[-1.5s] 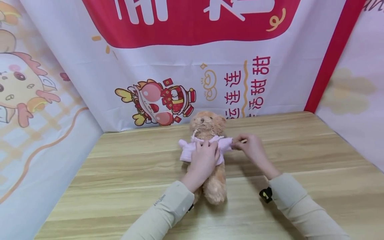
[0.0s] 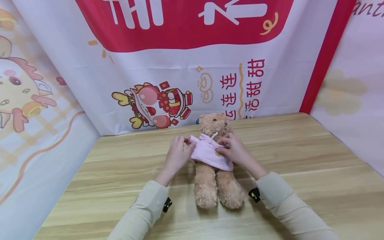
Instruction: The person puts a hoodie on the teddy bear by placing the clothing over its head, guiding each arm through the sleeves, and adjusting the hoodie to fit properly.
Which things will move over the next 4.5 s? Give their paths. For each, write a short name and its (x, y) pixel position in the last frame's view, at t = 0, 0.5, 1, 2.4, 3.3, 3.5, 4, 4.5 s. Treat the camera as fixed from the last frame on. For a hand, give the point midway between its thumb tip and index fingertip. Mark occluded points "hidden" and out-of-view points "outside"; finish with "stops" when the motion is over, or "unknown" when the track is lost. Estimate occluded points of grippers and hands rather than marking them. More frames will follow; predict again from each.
left hand: (190, 141) (190, 144) (186, 146) (190, 149) (186, 146) (185, 145) (183, 143) (176, 141)
right hand: (213, 148) (200, 153) (202, 154) (203, 157) (201, 155) (201, 154) (203, 157) (196, 157)

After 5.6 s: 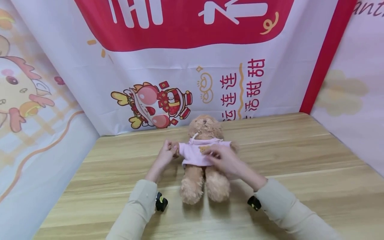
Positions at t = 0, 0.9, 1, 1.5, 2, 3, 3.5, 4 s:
left hand: (175, 144) (180, 146) (179, 146) (180, 150) (182, 145) (177, 147) (178, 147) (181, 143)
right hand: (203, 155) (222, 143) (223, 144) (224, 146) (224, 144) stops

